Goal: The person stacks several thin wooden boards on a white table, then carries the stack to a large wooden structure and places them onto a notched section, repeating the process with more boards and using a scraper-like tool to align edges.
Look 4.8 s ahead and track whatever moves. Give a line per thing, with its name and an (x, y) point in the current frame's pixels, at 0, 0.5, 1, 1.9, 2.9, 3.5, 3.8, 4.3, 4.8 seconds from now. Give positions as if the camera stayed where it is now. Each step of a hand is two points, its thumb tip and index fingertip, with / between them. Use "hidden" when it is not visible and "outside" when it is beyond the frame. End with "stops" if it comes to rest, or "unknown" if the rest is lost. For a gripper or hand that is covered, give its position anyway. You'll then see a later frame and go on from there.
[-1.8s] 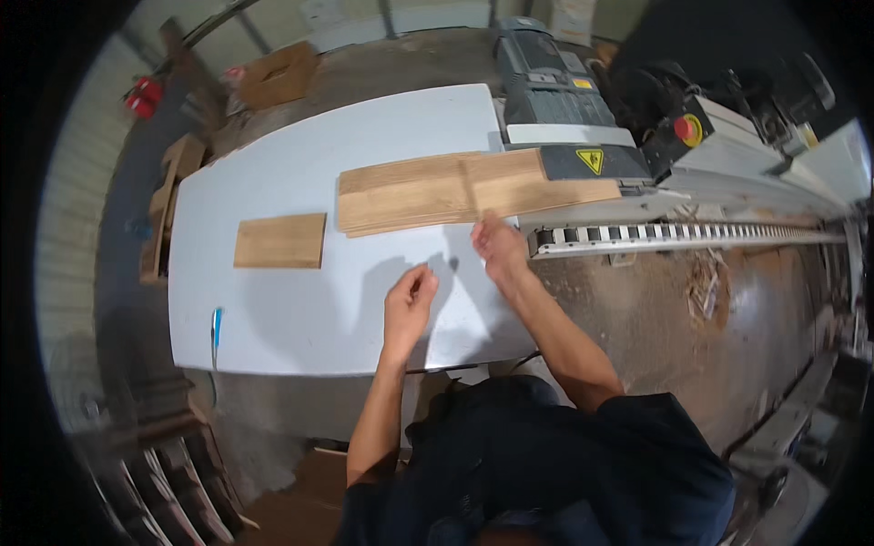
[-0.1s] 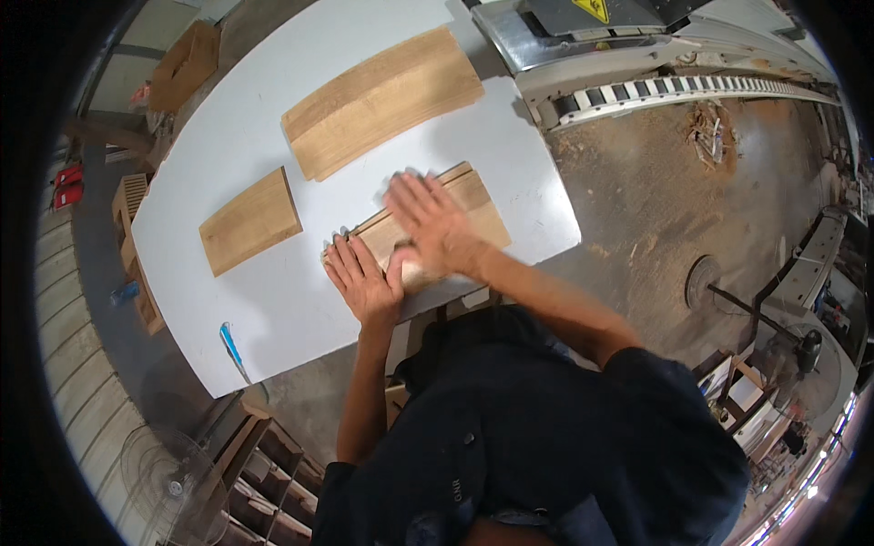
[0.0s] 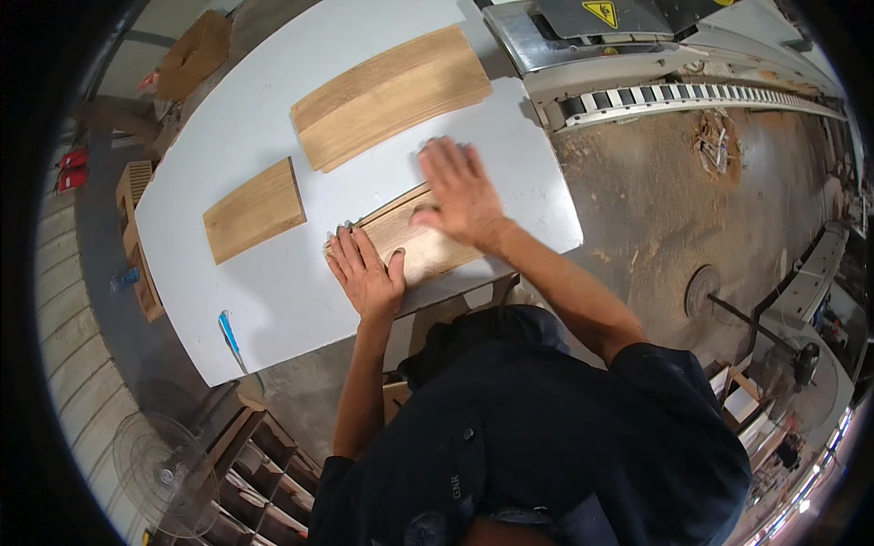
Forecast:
thin wooden board: (417, 239) (400, 261) (421, 241) hidden hidden hidden hidden hidden hidden
thin wooden board: (392, 96) (392, 96) (390, 90) (419, 228) (424, 242) hidden hidden hidden hidden
thin wooden board: hidden hidden hidden (396, 92) (389, 92) (429, 218) (422, 232) (422, 232) hidden
thin wooden board: hidden hidden hidden hidden hidden (401, 96) (401, 96) (400, 86) (432, 226)
left hand: (400, 253)/(357, 230) (398, 270)/(360, 240) (342, 175)/(299, 163) (403, 248)/(372, 218) (329, 134)/(302, 131) (389, 260)/(347, 236) (406, 237)/(368, 209) (393, 146)/(368, 77) (424, 286)/(402, 217)
right hand: (419, 210)/(428, 150) (420, 201)/(425, 150) (473, 91)/(497, 71) (395, 257)/(398, 201) (469, 92)/(480, 85) (442, 253)/(454, 198) (446, 189)/(468, 135) (493, 127)/(512, 99) (378, 260)/(376, 201)

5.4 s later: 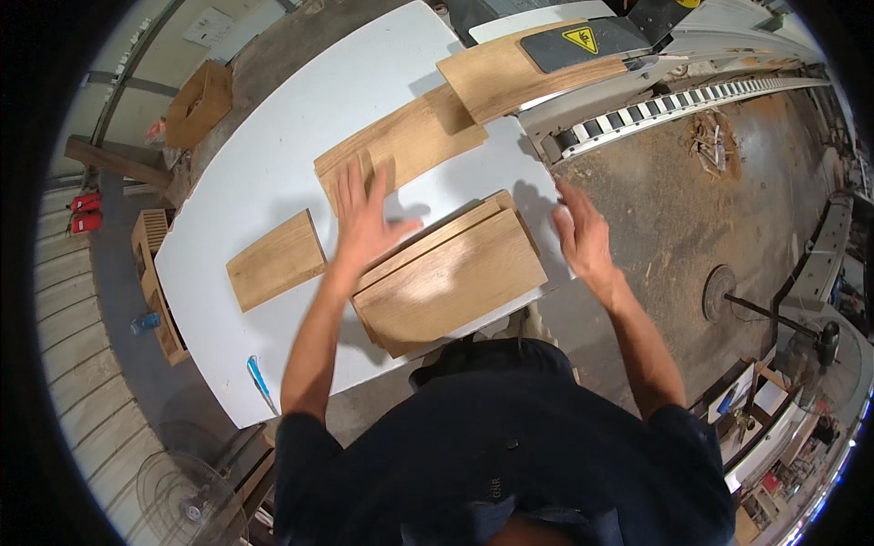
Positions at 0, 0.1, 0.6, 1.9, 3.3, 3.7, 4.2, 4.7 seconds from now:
thin wooden board: (399, 147) (399, 148) (437, 269) (455, 284) hidden hidden hidden hidden
thin wooden board: hidden hidden (401, 151) (397, 219) (458, 283) stops
thin wooden board: hidden hidden hidden (520, 74) (422, 127) (418, 195) (405, 188) (410, 193)
left hand: (420, 228)/(386, 170) (408, 192)/(383, 129) (437, 316)/(412, 248) (383, 280)/(358, 206) (435, 167)/(419, 102) (423, 221)/(410, 147) (408, 220)/(403, 156) (407, 256)/(394, 175)
right hand: (552, 214)/(562, 186) (554, 231)/(563, 203) (461, 302)/(460, 253) (524, 264)/(535, 225) (555, 235)/(560, 218) (546, 226)/(550, 208) (554, 238)/(553, 220) (567, 256)/(574, 232)

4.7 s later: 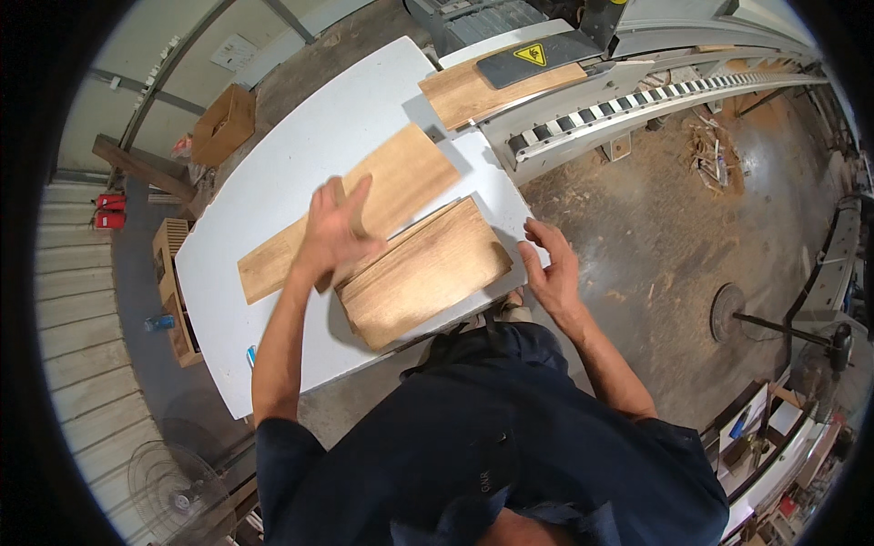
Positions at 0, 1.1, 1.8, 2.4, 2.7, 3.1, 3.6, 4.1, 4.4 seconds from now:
stack of thin wooden boards: (425, 272) (425, 272) (436, 266) (431, 274) (426, 282) (438, 273) (418, 235) (425, 248) (424, 247)
thin wooden board: (492, 85) (492, 91) (439, 261) hidden hidden hidden hidden hidden hidden
thin wooden board: (382, 195) (435, 280) hidden hidden hidden hidden hidden hidden hidden
left hand: (381, 250)/(372, 182) (468, 143)/(449, 82) (402, 351)/(383, 278) (387, 336)/(337, 289) (366, 307)/(358, 294) (375, 290)/(374, 284) (393, 303)/(347, 276) (381, 324)/(336, 283) (348, 333)/(337, 282)
right hand: (519, 247)/(526, 225) (549, 251)/(557, 240) (391, 295)/(387, 242) (494, 195)/(501, 200) (456, 228)/(474, 223) (459, 229)/(473, 217) (484, 246)/(476, 160) (503, 237)/(488, 160) (518, 210)/(484, 165)

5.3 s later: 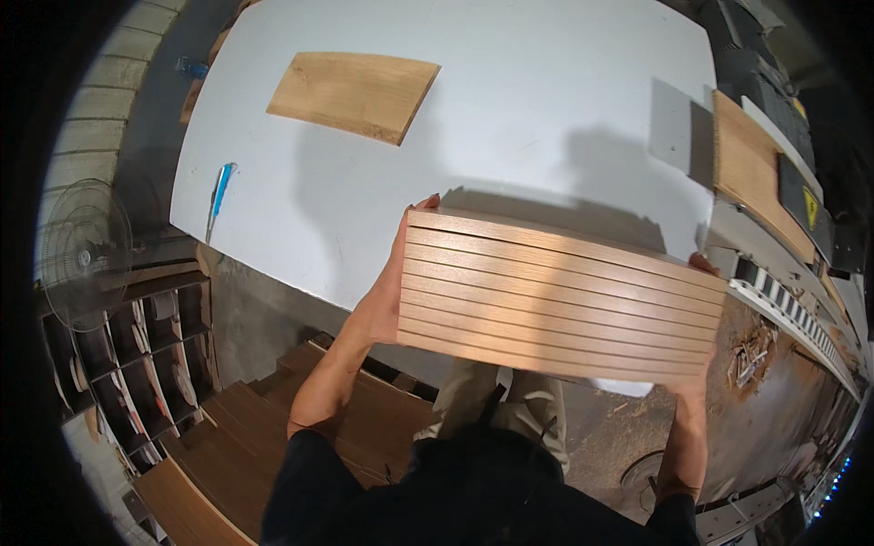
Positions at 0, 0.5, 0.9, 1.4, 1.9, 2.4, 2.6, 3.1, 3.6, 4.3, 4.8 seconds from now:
stack of thin wooden boards: (560, 296) (556, 274) (532, 435) (587, 510) outside outside outside outside outside outside outside
left hand: (454, 337)/(421, 203) (415, 309)/(428, 239) outside/(365, 454) outside outside outside outside unknown
right hand: (632, 344)/(692, 267) (721, 310)/(691, 269) (748, 432)/(685, 349) (643, 514)/(628, 468) outside outside outside unknown

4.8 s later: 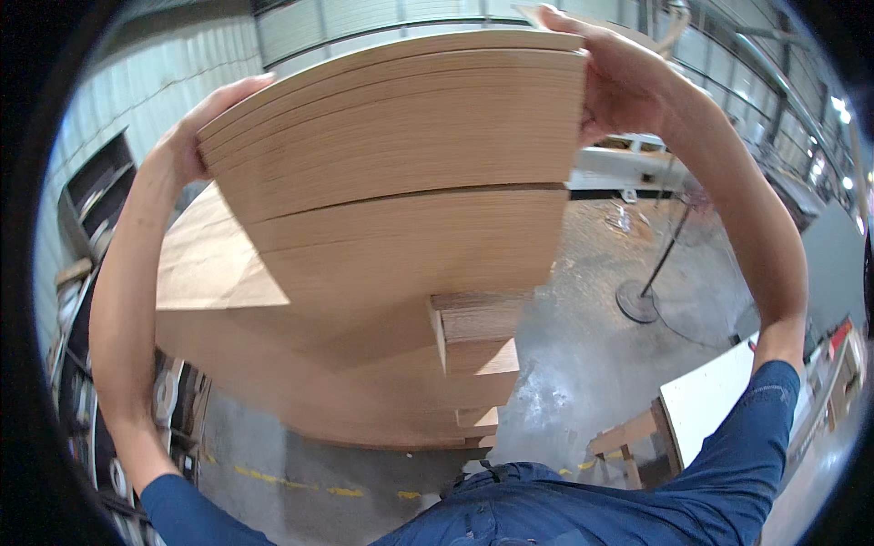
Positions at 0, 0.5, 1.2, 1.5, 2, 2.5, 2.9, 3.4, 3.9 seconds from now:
left hand: (268, 80)/(284, 110) (226, 94)/(265, 141) (282, 198)/(288, 185) (215, 119)/(229, 102) (239, 98)/(251, 88) (221, 112)/(268, 86) (225, 119)/(272, 85) (213, 119)/(271, 84) (206, 126)/(238, 87)
right hand: (546, 26)/(536, 100) (603, 31)/(582, 80) (555, 172)/(542, 187) (578, 72)/(565, 73) (581, 64)/(583, 55) (552, 88)/(565, 50) (557, 91)/(558, 48) (580, 87)/(555, 51) (604, 72)/(575, 32)

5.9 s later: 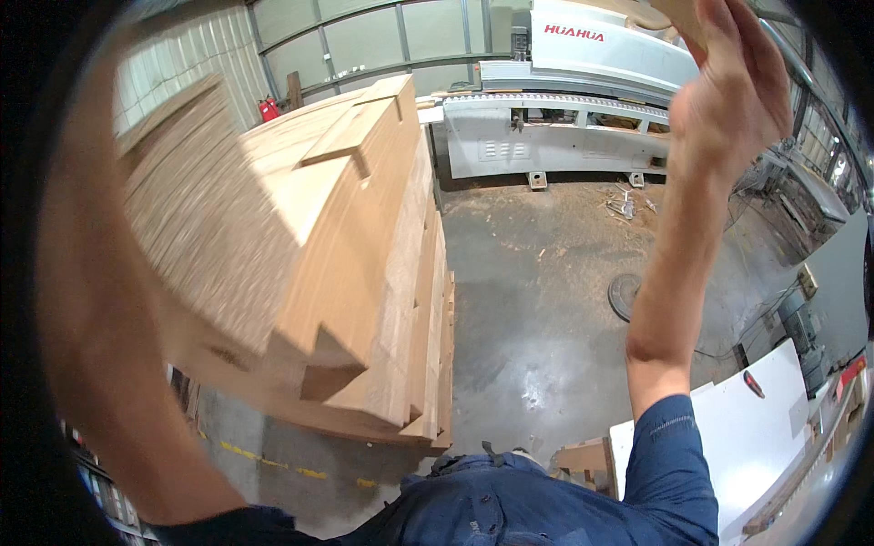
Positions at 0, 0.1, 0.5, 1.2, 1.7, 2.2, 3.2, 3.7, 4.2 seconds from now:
thin wooden board: (680, 14) (691, 37) (589, 92) (511, 156) (444, 129) (378, 134) (363, 135) stops
blue utility knife: hidden hidden hidden (329, 135) (329, 135) (329, 135) (350, 138) (382, 139) (381, 139)
right hand: (712, 6)/outside (716, 59)/(725, 54) (598, 163)/(607, 151) (522, 159)/(519, 164) (454, 126)/(454, 127) (387, 130)/(384, 125) (374, 134)/(368, 130) stops

